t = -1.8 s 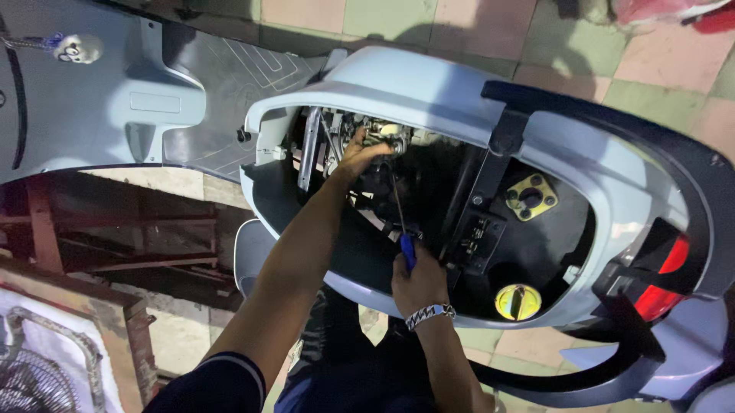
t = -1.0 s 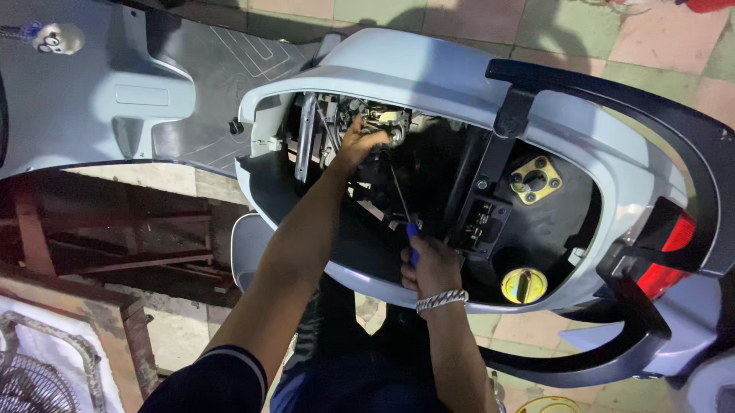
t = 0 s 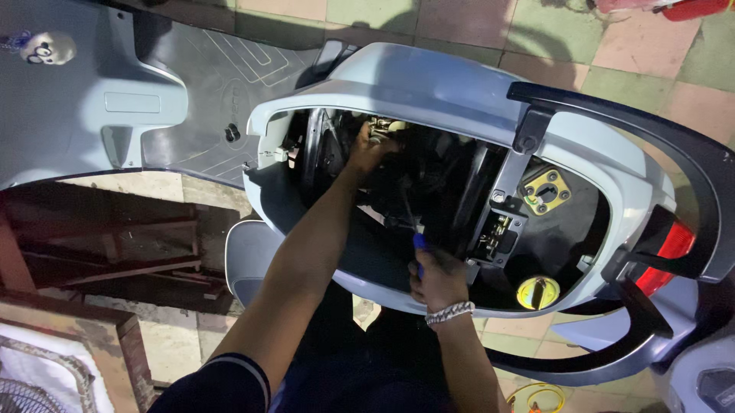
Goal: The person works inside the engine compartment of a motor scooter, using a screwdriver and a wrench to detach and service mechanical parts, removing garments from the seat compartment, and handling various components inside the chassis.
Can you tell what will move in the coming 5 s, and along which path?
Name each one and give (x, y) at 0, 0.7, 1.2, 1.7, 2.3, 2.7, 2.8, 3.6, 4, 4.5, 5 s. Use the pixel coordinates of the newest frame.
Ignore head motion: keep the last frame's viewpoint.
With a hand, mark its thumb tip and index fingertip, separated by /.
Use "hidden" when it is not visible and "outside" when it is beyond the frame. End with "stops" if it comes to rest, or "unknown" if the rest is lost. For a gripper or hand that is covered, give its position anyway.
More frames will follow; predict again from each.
blue-handled screwdriver: (416, 228) (414, 226) (415, 225) (422, 222) (403, 227) (403, 229) (402, 230) (403, 227) (385, 219) (359, 229) (358, 237)
left hand: (395, 144)/(381, 120) (392, 143)/(385, 122) (386, 144)/(379, 124) (390, 148)/(381, 128) (387, 146)/(374, 118) (384, 144)/(369, 113) (381, 142)/(368, 112) (382, 140)/(358, 108) (381, 186)/(376, 185) (369, 185)/(370, 196) (370, 191)/(370, 199)
right hand: (417, 249)/(413, 258) (416, 247)/(409, 253) (425, 242)/(417, 244) (426, 244)/(434, 229) (399, 239)/(396, 239) (399, 257)/(404, 237) (401, 258)/(407, 238) (399, 241)/(412, 241) (375, 248)/(398, 222) (362, 214)/(354, 209) (359, 211)/(355, 210)

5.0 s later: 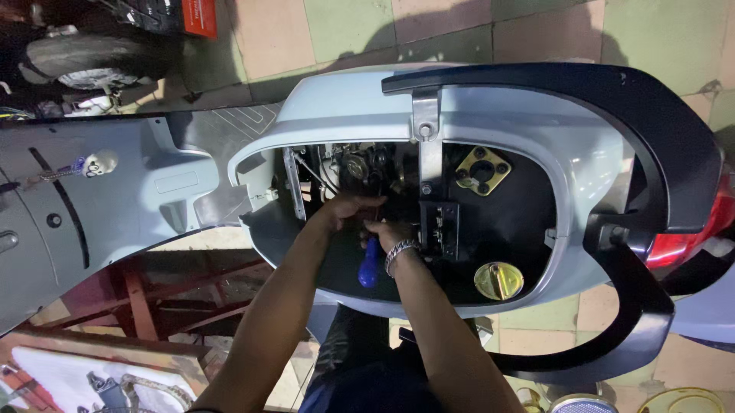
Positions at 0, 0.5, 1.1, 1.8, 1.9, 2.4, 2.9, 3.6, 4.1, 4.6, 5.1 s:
blue-handled screwdriver: (372, 243) (380, 245) (374, 243) (357, 266) (342, 262) (362, 234) (462, 210) hidden hidden hidden hidden
metal carburetor: (356, 163) (356, 163) (356, 163) (356, 163) (356, 163) (356, 163) (356, 163) (402, 170) (389, 166) stops
small silver wrench: hidden hidden hidden (276, 186) (264, 192) (319, 189) (319, 189) hidden hidden hidden hidden
left hand: (378, 201)/(380, 209) (362, 185)/(368, 174) (370, 167)/(375, 169) (282, 195)/(274, 190) (273, 199)/(267, 195) (307, 188)/(303, 185) (432, 201)/(423, 201) (426, 201)/(421, 206) (422, 195)/(419, 201) (424, 191)/(418, 205) (429, 198)/(423, 202)
right hand: (369, 219)/(366, 219) (376, 213)/(369, 219) (369, 211)/(366, 218) (345, 261)/(344, 268) (333, 257)/(331, 267) (350, 237)/(359, 255) (448, 209)/(455, 215) (400, 182)/(446, 164) (392, 185)/(432, 159) (396, 186)/(413, 161) (396, 186)/(416, 159)

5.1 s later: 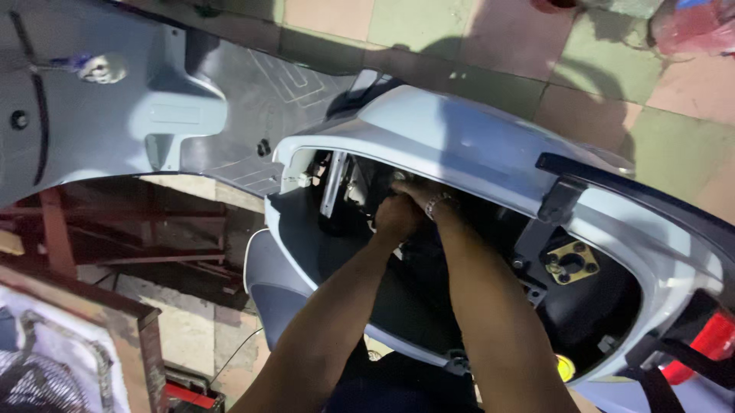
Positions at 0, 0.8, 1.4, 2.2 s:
blue-handled screwdriver: hidden (441, 220) (430, 238) (443, 247)
metal carburetor: (403, 181) (411, 202) (399, 250) (390, 217)
left hand: (419, 205)/(410, 206) (393, 239)/(388, 233) (361, 220)/(362, 207) (356, 184)/(378, 173)
right hand: (390, 186)/(418, 157) (398, 203)/(431, 176) (380, 271)/(403, 213) (417, 242)/(420, 222)

